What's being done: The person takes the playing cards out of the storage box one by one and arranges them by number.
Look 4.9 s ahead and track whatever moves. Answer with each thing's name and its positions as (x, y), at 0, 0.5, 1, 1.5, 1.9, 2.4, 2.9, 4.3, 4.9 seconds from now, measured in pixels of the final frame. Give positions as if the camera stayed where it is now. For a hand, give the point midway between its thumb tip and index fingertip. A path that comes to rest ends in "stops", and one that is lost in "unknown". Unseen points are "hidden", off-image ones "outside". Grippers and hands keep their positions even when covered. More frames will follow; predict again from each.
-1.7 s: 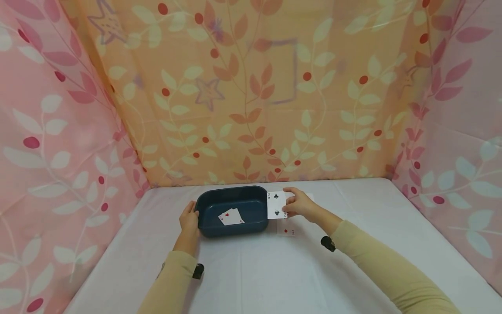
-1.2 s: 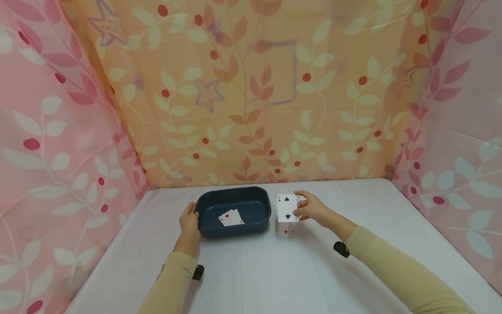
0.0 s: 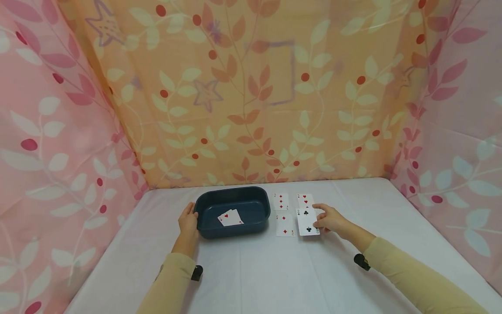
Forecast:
right hand: (313, 218) (315, 222) (317, 222) (307, 215) (286, 204) (265, 201) (247, 203) (233, 220) (236, 218)

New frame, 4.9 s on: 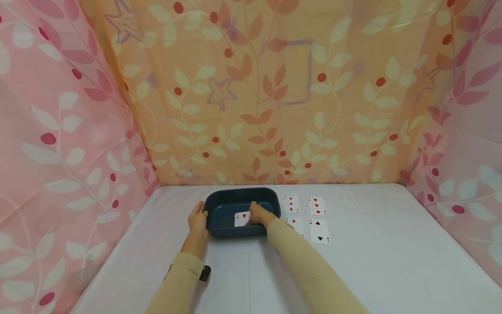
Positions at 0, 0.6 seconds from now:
right hand: (246, 219) (250, 205)

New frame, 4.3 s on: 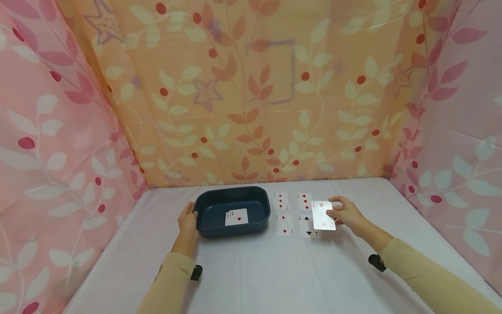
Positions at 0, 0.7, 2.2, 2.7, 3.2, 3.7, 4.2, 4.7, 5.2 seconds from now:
two of hearts playing card: (323, 215) (334, 218) (338, 225) stops
right hand: (327, 208) (341, 211) (341, 220) (336, 211) (298, 200) (274, 199) (261, 199) (247, 202) (238, 212)

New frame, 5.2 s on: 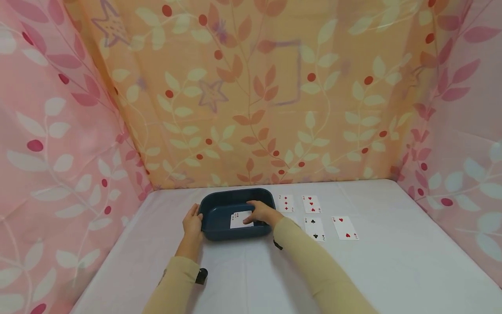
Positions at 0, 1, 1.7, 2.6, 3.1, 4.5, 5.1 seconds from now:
ace of hearts playing card: (245, 219) (244, 219) (250, 210) (276, 216) (285, 222) (295, 252) (294, 256)
right hand: (243, 214) (247, 218) (253, 203) (280, 209) (291, 215) (299, 246) (301, 244)

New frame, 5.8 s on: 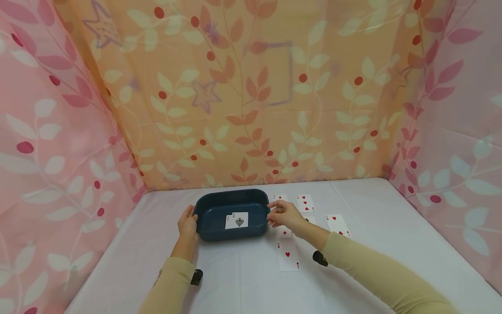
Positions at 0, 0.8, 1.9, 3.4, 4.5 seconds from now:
ace of spades playing card: (239, 221) (240, 220) (240, 221) (251, 210) (275, 214)
right hand: (267, 211) (240, 210) (241, 221) (255, 202) (281, 207)

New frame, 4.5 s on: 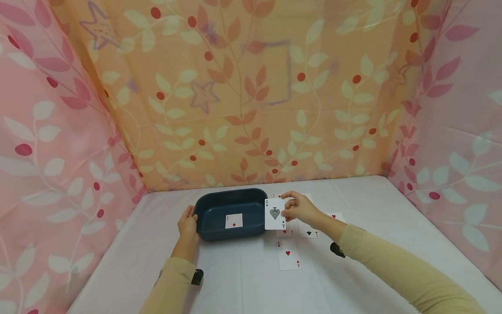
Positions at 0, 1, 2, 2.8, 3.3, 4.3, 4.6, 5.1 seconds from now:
ace of spades playing card: (275, 214) (294, 228) (314, 248) (313, 253) stops
right hand: (280, 206) (300, 220) (318, 239) (315, 232) (280, 209) (245, 206) (237, 213) (235, 220)

